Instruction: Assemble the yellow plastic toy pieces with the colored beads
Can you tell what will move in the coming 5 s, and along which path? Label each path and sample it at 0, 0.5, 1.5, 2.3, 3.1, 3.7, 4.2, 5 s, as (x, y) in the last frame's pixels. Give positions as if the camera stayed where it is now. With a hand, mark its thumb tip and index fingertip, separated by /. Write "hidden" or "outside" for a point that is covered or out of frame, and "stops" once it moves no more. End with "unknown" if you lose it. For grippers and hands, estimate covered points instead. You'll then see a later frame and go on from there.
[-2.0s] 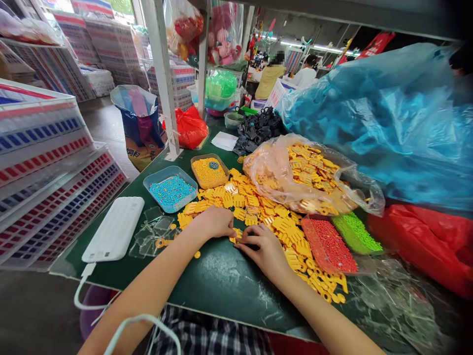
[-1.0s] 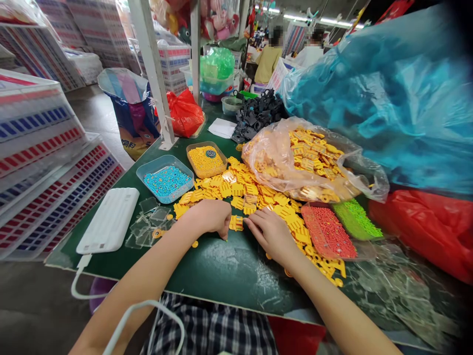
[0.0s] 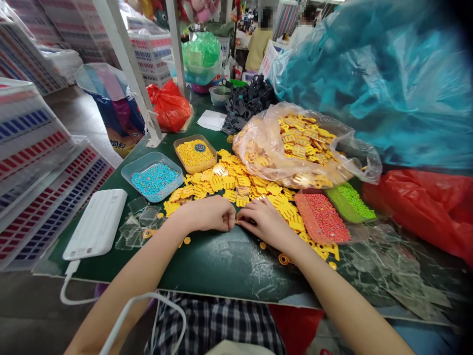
clear plastic cover: hidden hidden hidden (395, 234) (303, 214) (232, 200) (229, 215) (228, 216)
left hand: (224, 228)/(230, 232) (227, 219)/(231, 224) (247, 206)/(237, 211) (243, 195)/(232, 199) (246, 210)/(247, 197) (235, 216)/(236, 199) (228, 225)/(226, 210) (223, 225)/(224, 213)
right hand: (236, 222)/(238, 222) (236, 222)/(237, 222) (250, 207)/(252, 213) (379, 230)/(376, 226) (358, 225)/(357, 227) (238, 203)/(240, 208) (233, 225)/(233, 211) (232, 222)/(232, 212)

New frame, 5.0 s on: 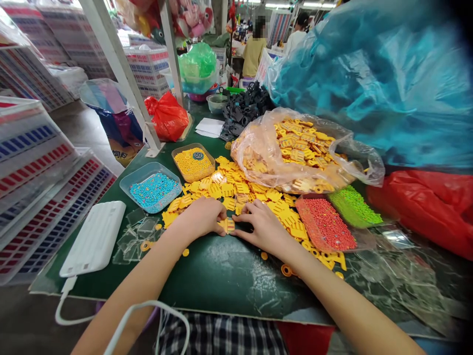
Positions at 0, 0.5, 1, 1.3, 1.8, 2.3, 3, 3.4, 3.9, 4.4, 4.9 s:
yellow plastic toy piece: (227, 226) (233, 224) (306, 138) hidden hidden hidden hidden hidden hidden hidden hidden
yellow plastic toy piece: hidden hidden hidden hidden (229, 205) (233, 234) (235, 233) (232, 235) (228, 235) (224, 233) (224, 233)
left hand: (222, 235)/(223, 223) (232, 234)/(232, 220) (235, 203)/(235, 195) (240, 205)/(241, 202) (183, 172)/(186, 172) (182, 189)/(188, 190) (219, 210)/(222, 200) (219, 236)/(229, 237) (206, 223)/(216, 211) (152, 181)/(149, 179) (168, 192)/(167, 191)
right hand: (231, 232)/(231, 221) (232, 221)/(235, 215) (295, 134)/(295, 130) (260, 204)/(254, 204) (239, 211)/(236, 202) (236, 226)/(231, 226) (236, 245)/(233, 225) (233, 244)/(232, 229) (230, 243)/(233, 230) (225, 242)/(230, 232) (225, 241)/(230, 231)

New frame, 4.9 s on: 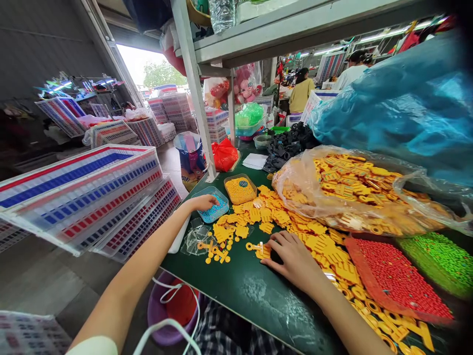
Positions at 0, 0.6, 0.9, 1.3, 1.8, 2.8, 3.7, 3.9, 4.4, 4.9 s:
left hand: (220, 207)/(219, 207) (215, 209)/(222, 208) (215, 212)/(215, 211) (215, 217)/(212, 216) (224, 201)/(218, 199) (268, 245)/(263, 246) (271, 246)/(272, 248) (269, 238)/(271, 244) (263, 230)/(266, 236) (222, 190)/(220, 191)

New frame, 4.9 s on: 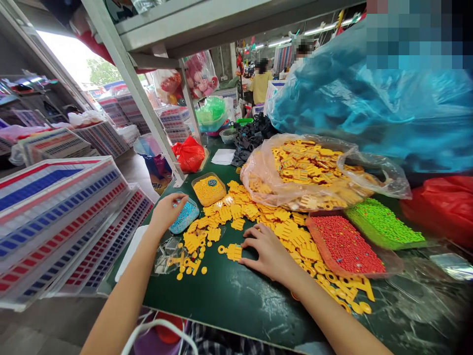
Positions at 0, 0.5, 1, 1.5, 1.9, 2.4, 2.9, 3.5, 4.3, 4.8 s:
left hand: (186, 197)/(187, 198) (208, 196)/(211, 194) (209, 195)/(209, 194) (217, 190)/(215, 191) (239, 247)/(240, 247) (238, 246)/(241, 244) (240, 251)/(244, 246) (235, 243)/(241, 241) (243, 229)/(242, 231) (234, 226)/(240, 229)
right hand: (239, 261)/(241, 251) (241, 261)/(243, 250) (239, 262)/(242, 249) (238, 262)/(241, 249) (239, 259)/(240, 252) (241, 258)/(240, 252) (241, 258)/(240, 253) (240, 258)/(240, 254) (252, 246)/(253, 244) (248, 245)/(252, 239)

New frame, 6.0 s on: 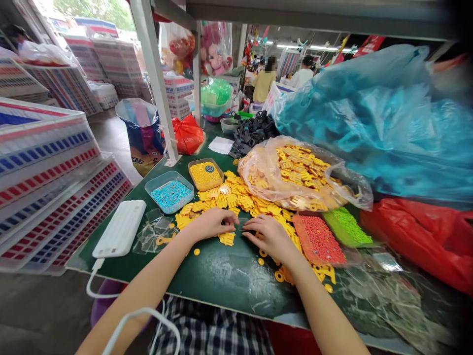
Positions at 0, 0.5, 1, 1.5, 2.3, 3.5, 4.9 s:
left hand: (232, 229)/(237, 226) (231, 234)/(234, 233) (311, 238)/(309, 237) (326, 250)/(326, 249) (329, 251)/(319, 245) (322, 252)/(317, 251) (232, 230)/(234, 230)
right hand: (243, 234)/(242, 232) (325, 249)/(316, 244) (380, 286)/(373, 271) (384, 290)/(372, 278) (380, 288)/(366, 282) (374, 286)/(363, 286) (353, 205)/(360, 213)

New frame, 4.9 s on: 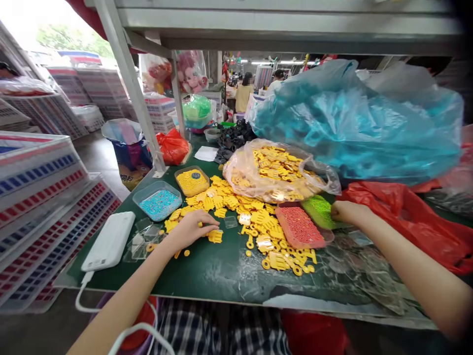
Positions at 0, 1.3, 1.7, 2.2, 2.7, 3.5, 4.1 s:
left hand: (217, 227)/(220, 228) (219, 238)/(223, 235) (217, 229)/(216, 231) (224, 218)/(224, 217) (225, 222)/(222, 224) (288, 212)/(289, 211) (217, 233)/(212, 233)
right hand: (326, 192)/(332, 199) (223, 246)/(224, 251) (223, 245)/(224, 250) (223, 246)/(225, 250) (223, 247)/(224, 249) (224, 247)/(222, 244) (218, 240)/(218, 241)

